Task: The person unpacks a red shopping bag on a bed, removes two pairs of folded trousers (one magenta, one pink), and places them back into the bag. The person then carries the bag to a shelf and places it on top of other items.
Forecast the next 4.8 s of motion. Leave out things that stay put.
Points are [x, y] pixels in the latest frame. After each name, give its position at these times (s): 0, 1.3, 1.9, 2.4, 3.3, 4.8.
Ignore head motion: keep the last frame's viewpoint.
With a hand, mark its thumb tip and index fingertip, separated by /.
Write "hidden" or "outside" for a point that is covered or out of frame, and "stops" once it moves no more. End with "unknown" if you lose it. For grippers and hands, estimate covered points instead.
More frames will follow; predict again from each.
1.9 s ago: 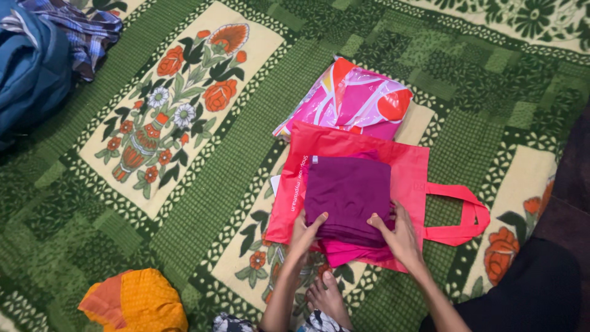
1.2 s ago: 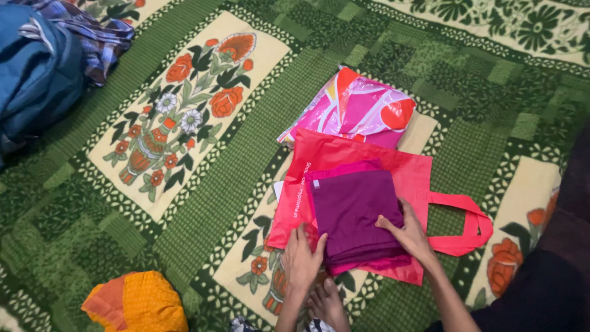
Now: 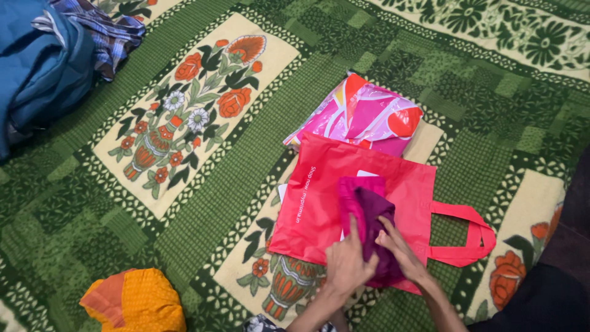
red Prisma shopping bag: [332, 210] [328, 206] [287, 200] [285, 203] [254, 205] [226, 204]
bundle of folded magenta and pink trousers: [371, 229] [403, 237] [421, 248] [465, 243] [353, 287] [348, 265]
left hand: [374, 257]/[347, 215] [259, 228]/[262, 220] [334, 281]/[340, 255] [329, 283]/[327, 264] [300, 241]/[300, 234] [290, 266]/[274, 234]
right hand: [379, 239]/[379, 217] [416, 230]/[402, 226] [366, 284]/[351, 278] [341, 295]/[332, 290] [352, 287]/[350, 249] [351, 289]/[368, 239]

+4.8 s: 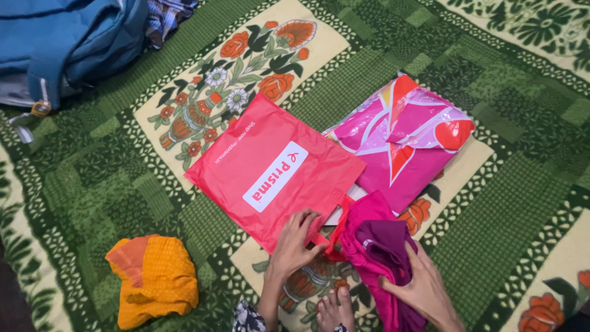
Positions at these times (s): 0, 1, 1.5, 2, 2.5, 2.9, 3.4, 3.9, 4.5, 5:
red Prisma shopping bag: [274, 172] [284, 170] [283, 173] [282, 172] [284, 157] [300, 175] [302, 177] [297, 180] [335, 193] [330, 193]
bundle of folded magenta and pink trousers: [383, 258] [385, 260] [388, 264] [390, 267] [392, 266] [383, 272] [375, 271] [385, 271] [410, 266] [411, 251]
left hand: [327, 246]/[317, 212] [315, 229]/[315, 219] [324, 244]/[321, 223] [313, 232]/[311, 215] [311, 198]/[309, 194] [328, 208]/[327, 207] [344, 218]/[340, 220] [294, 195]/[323, 217] [385, 271]/[391, 267] outside
right hand: [382, 281]/[408, 238] [382, 280]/[411, 241] [382, 279]/[410, 241] [383, 280]/[411, 241] [395, 294]/[420, 251] [400, 320]/[417, 263] [396, 317]/[403, 258] [399, 305]/[403, 251] [395, 290]/[406, 238] [407, 289]/[409, 255]

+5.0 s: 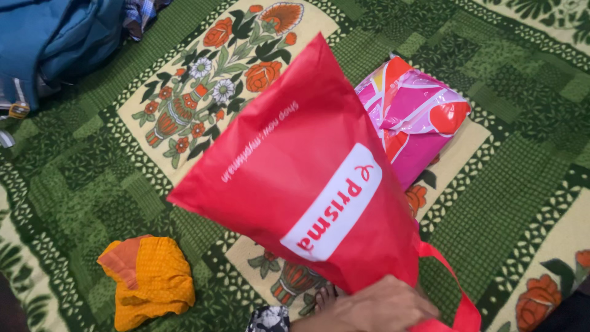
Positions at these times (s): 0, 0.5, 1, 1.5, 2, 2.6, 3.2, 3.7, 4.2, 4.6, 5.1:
red Prisma shopping bag: [309, 180] [294, 198] [294, 173] [331, 197] [328, 162] [340, 181] [329, 178] [342, 188] [336, 189] [326, 188] [316, 177]
bundle of folded magenta and pink trousers: [391, 234] [394, 222] [397, 211] hidden hidden hidden hidden hidden hidden hidden hidden
left hand: [416, 330]/[425, 319] [435, 320]/[439, 322] [372, 216]/[364, 237] [424, 306]/[423, 323] [283, 158]/[299, 194] [392, 318]/[388, 307] [330, 301]/[362, 283] [341, 169]/[335, 145] [357, 221]/[357, 194] [361, 246]/[363, 227] [310, 280]/[311, 255]
right hand: [386, 271]/[391, 238] [365, 288]/[366, 253] [345, 262]/[352, 230] [351, 236]/[358, 210] [351, 210]/[357, 187] [370, 234]/[372, 213] [341, 193]/[343, 176] [412, 263]/[409, 245] [335, 201]/[335, 179] [310, 167]/[308, 143] [379, 216]/[384, 188]

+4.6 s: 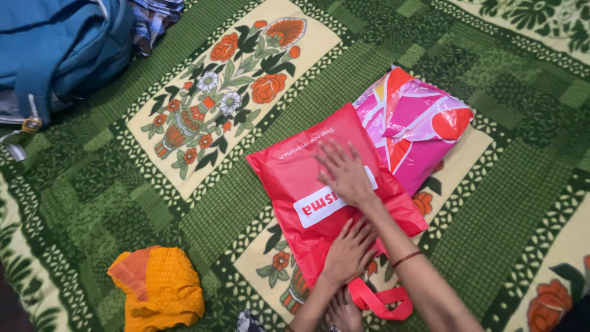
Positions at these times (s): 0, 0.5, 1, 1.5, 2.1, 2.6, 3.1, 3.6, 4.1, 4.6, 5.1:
red Prisma shopping bag: [336, 196] [324, 185] [331, 190] [330, 193] [328, 190] [327, 189] [329, 188] [347, 213] [378, 234] [497, 260] [466, 239]
left hand: [375, 252]/[375, 232] [326, 290]/[325, 265] [319, 284]/[323, 269] [320, 286]/[317, 278] [339, 268]/[340, 260] [336, 264]/[336, 261] [334, 268]/[336, 255] [330, 287]/[337, 270] [307, 281]/[326, 260] [409, 193]/[424, 185] [379, 242]/[382, 242]
right hand: [318, 175]/[314, 151] [391, 220]/[394, 191] [405, 227]/[403, 227] [411, 220]/[407, 230] [380, 243]/[384, 248] [383, 241]/[383, 245] [378, 245]/[390, 251] [446, 249]/[433, 244] [457, 252]/[455, 238] outside [460, 330]/[453, 323]

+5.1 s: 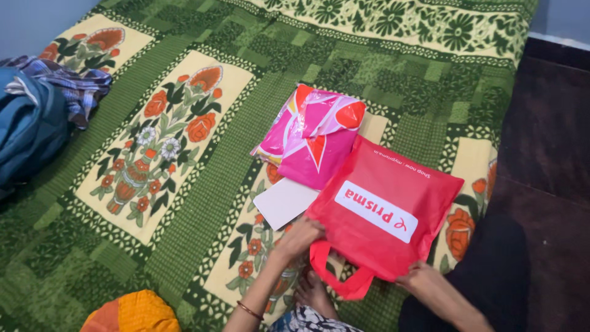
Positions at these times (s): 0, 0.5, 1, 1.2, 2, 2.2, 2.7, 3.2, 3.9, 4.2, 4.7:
red Prisma shopping bag: [383, 210] [386, 216] [386, 213] [387, 211] [400, 204] [398, 206] [390, 215] [398, 202] [565, 136] outside outside
left hand: [322, 239]/[325, 238] [321, 246]/[323, 242] [319, 245]/[323, 240] [320, 244]/[322, 240] [324, 233]/[330, 218] [316, 227]/[321, 219] [313, 221]/[314, 218] [359, 183]/[347, 165] [509, 108]/[483, 92] outside outside
right hand: [404, 285]/[398, 282] [384, 198]/[392, 174] [337, 209]/[342, 181] [325, 230]/[326, 203] [379, 295]/[366, 271] [417, 294]/[403, 267] [432, 266]/[435, 250] [432, 220]/[433, 220] outside outside outside

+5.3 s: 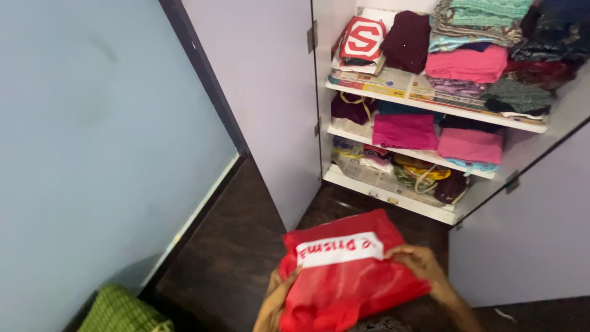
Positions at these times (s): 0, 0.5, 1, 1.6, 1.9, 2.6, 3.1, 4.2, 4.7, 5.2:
red Prisma shopping bag: [348, 267] [354, 169] [376, 102] [394, 63] [383, 55] [372, 5] outside [371, 19] [371, 23] [371, 0]
left hand: [300, 271]/[304, 260] [295, 160]/[298, 159] [328, 100]/[330, 100] [353, 68]/[352, 77] [345, 38]/[348, 48] outside outside [355, 24]/[356, 33] [355, 44]/[351, 46] [361, 3]/[353, 1]
right hand: [401, 258]/[390, 256] [424, 192]/[408, 173] [421, 103]/[419, 109] [438, 62]/[435, 68] [420, 58]/[424, 67] [406, 12]/[404, 17] outside [389, 17]/[392, 20] [388, 15]/[396, 9] outside

